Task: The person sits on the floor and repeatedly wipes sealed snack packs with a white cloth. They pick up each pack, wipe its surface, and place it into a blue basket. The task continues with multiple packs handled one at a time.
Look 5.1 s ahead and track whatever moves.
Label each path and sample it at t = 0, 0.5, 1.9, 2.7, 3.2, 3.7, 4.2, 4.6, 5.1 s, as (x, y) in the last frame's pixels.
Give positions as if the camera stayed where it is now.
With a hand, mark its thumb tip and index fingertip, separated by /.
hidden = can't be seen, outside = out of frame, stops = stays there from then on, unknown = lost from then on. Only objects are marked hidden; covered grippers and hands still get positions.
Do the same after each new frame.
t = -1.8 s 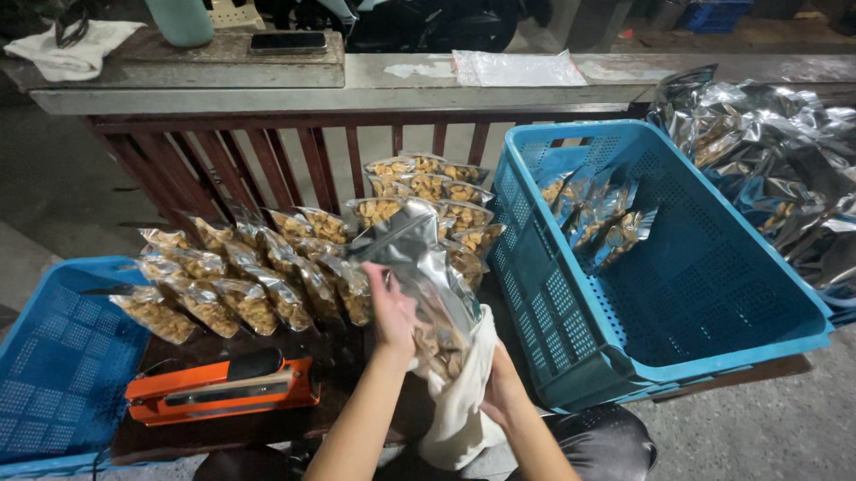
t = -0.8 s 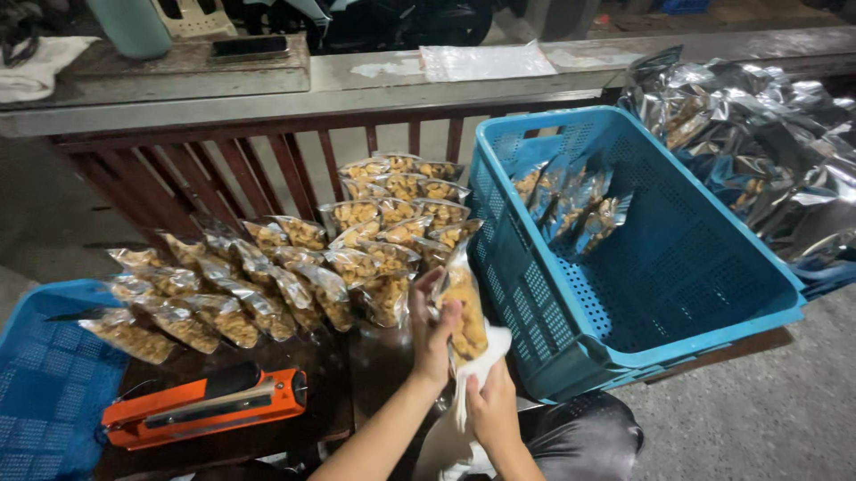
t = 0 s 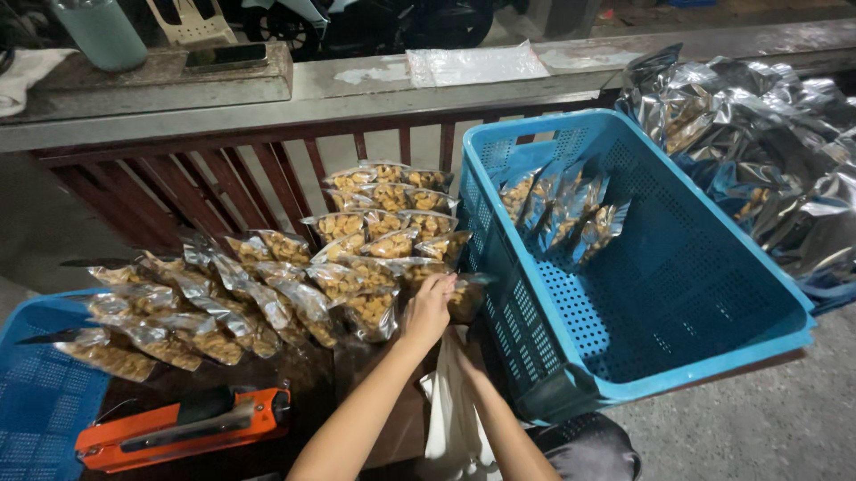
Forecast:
white cloth: (452, 408) (456, 411) (433, 455) (599, 332) (639, 333) (612, 334) (587, 345) (483, 368) (457, 388)
clear and silver snack pack: (598, 232) (598, 232) (598, 232) (603, 221) (607, 215) (619, 224) (481, 227) (404, 351) (372, 411)
left hand: (447, 297)/(455, 277) (446, 275)/(447, 267) (427, 306)/(451, 262) (632, 226)/(627, 216) (636, 239)/(618, 220) (638, 182)/(628, 180) (447, 130)/(439, 145) (430, 306)/(417, 303) (369, 315)/(370, 313)
right hand: (448, 330)/(448, 330) (436, 321)/(443, 303) (468, 388)/(447, 384) (735, 253)/(694, 237) (766, 278)/(744, 270) (783, 285)/(759, 271) (741, 274)/(709, 251) (526, 312)/(516, 270) (456, 350)/(462, 308)

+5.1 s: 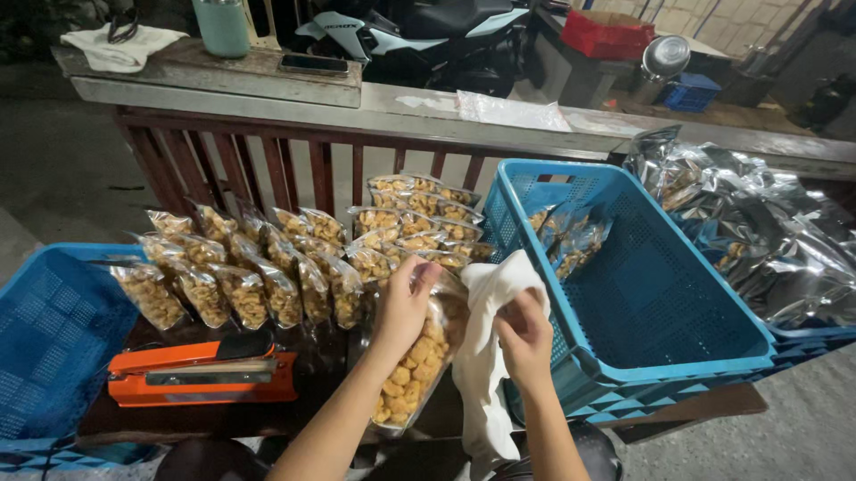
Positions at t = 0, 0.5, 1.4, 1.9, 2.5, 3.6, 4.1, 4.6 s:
white cloth: (487, 350) (466, 372) (445, 385) (464, 393) (465, 378) (444, 387) (465, 396) (457, 399)
clear and silver snack pack: (417, 354) (414, 357) (400, 380) (414, 395) (414, 388) (394, 393) (408, 411) (391, 407)
left hand: (437, 268)/(432, 272) (456, 288)/(441, 292) (428, 306)/(426, 310) (430, 320)/(440, 322) (439, 311)/(443, 310) (423, 306)/(422, 310) (428, 325)/(438, 322) (426, 327)/(431, 327)
right hand: (490, 318)/(500, 285) (471, 309)/(465, 291) (457, 360)/(458, 319) (460, 342)/(456, 320) (459, 334)/(465, 314) (455, 360)/(447, 328) (448, 349)/(448, 329) (443, 368)/(427, 345)

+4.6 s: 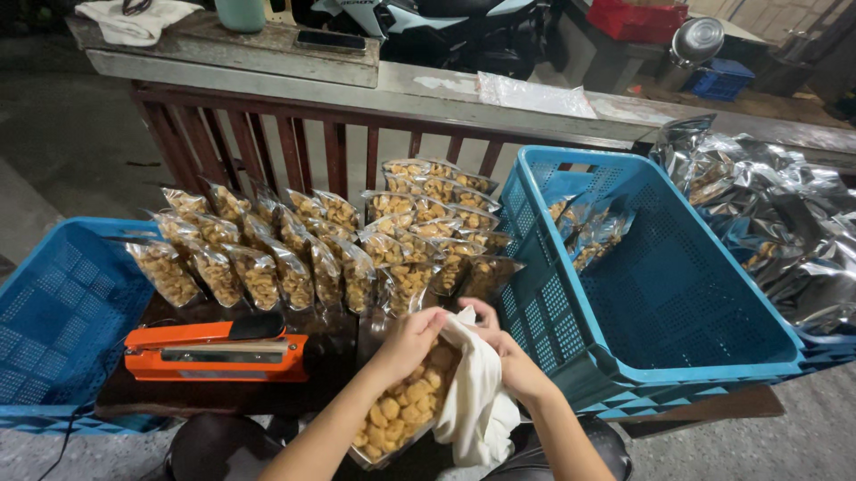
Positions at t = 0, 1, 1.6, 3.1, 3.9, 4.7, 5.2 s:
white cloth: (475, 390) (462, 397) (451, 398) (462, 403) (461, 407) (462, 402) (466, 397)
clear and silver snack pack: (407, 394) (403, 353) (414, 350) (435, 356) (434, 352) (428, 346) (432, 339)
left hand: (445, 315)/(449, 315) (424, 288)/(425, 288) (430, 300)/(434, 306) (457, 340)/(455, 340) (456, 327)/(453, 327) (443, 326)/(442, 320) (423, 316)/(420, 311)
right hand: (462, 358)/(446, 334) (486, 364)/(472, 336) (482, 369)/(472, 332) (479, 368)/(471, 343) (477, 344)/(470, 323) (477, 335)/(468, 316) (484, 332)/(473, 313)

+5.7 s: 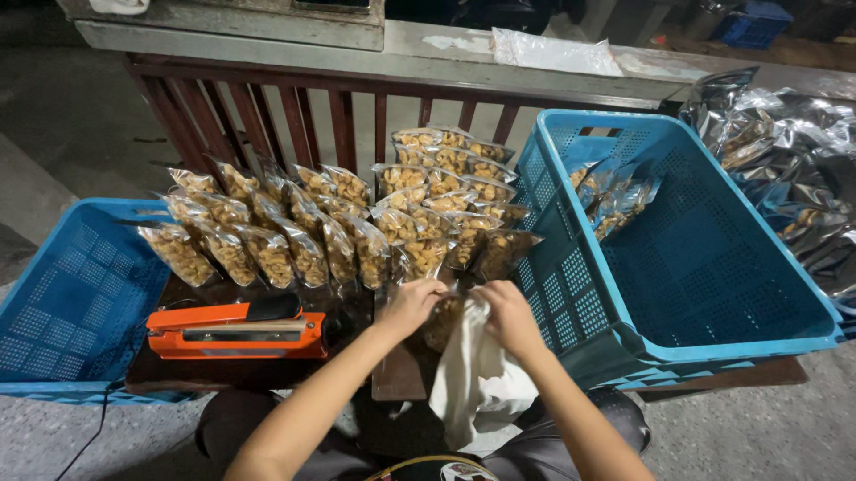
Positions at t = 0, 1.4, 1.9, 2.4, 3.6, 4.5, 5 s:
white cloth: (473, 374) (494, 375) (498, 342) (507, 318) (486, 351) (471, 374) (476, 392)
clear and silver snack pack: (444, 318) (494, 286) (467, 294) (473, 276) (459, 279) (432, 265) (440, 279)
left hand: (440, 293)/(443, 287) (480, 315)/(466, 280) (463, 308)/(448, 292) (477, 338)/(466, 290) (457, 333)/(440, 276) (413, 264)/(425, 248) (406, 258)/(431, 245)
right hand: (489, 318)/(476, 290) (533, 322)/(512, 317) (485, 324)/(484, 302) (481, 297)/(514, 249) (471, 296)/(471, 270) (479, 338)/(471, 317) (460, 380)/(479, 330)

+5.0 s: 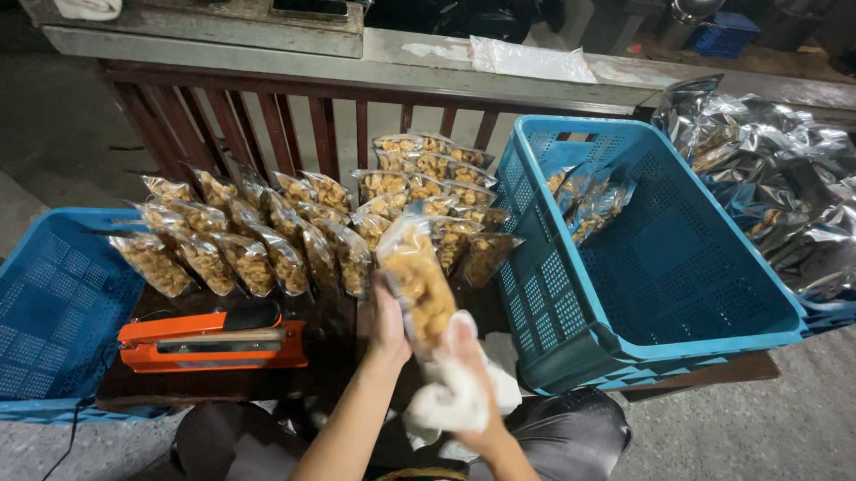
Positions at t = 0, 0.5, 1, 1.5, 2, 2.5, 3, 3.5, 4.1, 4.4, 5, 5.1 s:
white cloth: (455, 394) (438, 355) (445, 358) (431, 378) (450, 377) (450, 367) (461, 359) (473, 304) (650, 291) (656, 333) (675, 320) (673, 318)
clear and silver snack pack: (417, 283) (429, 287) (437, 284) (401, 290) (468, 292) (465, 262) (455, 255) stops
clear and silver snack pack: (601, 211) (601, 211) (601, 211) (601, 211) (601, 211) (601, 211) (601, 211) (601, 211) (601, 211) (617, 196) (618, 206) (646, 191)
left hand: (383, 263)/(408, 250) (403, 301)/(453, 284) (411, 309)/(437, 275) (383, 290)/(391, 272) (465, 293)/(456, 280) (449, 257)/(446, 251) (470, 277)/(474, 266) (441, 185)/(433, 187) (576, 200)/(575, 194) (624, 197)/(614, 185) (634, 166)/(629, 166) (645, 151)/(639, 149)
right hand: (439, 384)/(457, 333) (425, 300)/(451, 242) (424, 316)/(444, 282) (419, 355)/(436, 311) (461, 318)/(469, 301) (459, 286)/(470, 264) (473, 292)/(474, 288) (571, 303)/(536, 298) (756, 246)/(724, 225) (792, 273)/(757, 258) (788, 275)/(755, 258) (787, 268)/(753, 252)

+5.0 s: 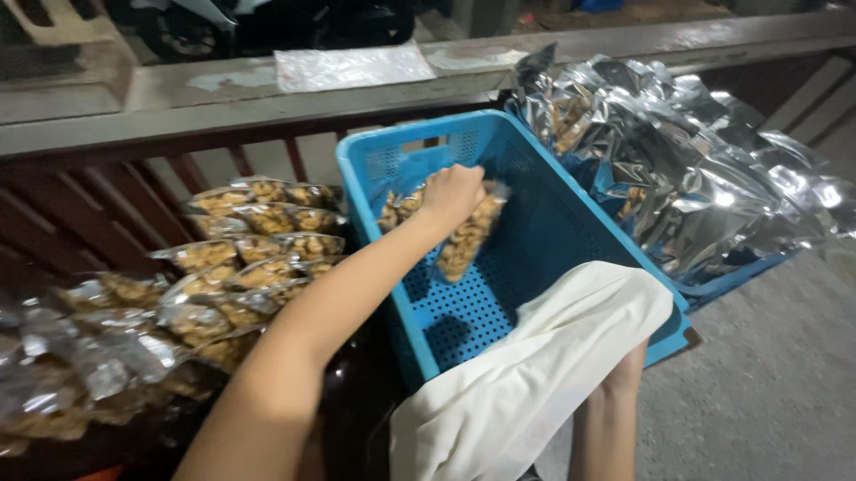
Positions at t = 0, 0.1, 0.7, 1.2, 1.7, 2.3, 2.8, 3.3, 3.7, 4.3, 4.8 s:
white cloth: (535, 374) (532, 374) (337, 428) (286, 478) outside outside outside outside outside outside outside
clear and silver snack pack: (471, 232) (480, 219) (202, 423) (219, 472) outside outside outside outside outside outside outside
left hand: (475, 185)/(471, 185) (465, 175)/(459, 173) (193, 316)/(201, 316) (193, 392)/(190, 387) (197, 403)/(187, 395) (194, 420)/(219, 402) (193, 441)/(218, 416) (195, 465)/(219, 445) (170, 424)/(194, 422) (159, 457)/(191, 445) (154, 446)/(187, 432)
right hand: (643, 299)/(609, 281) (638, 294)/(604, 276) (335, 353)/(327, 317) (286, 395)/(283, 360) (261, 421)/(251, 397) (242, 437)/(227, 409) (233, 466)/(199, 446) outside/(217, 461) outside outside outside/(262, 463)

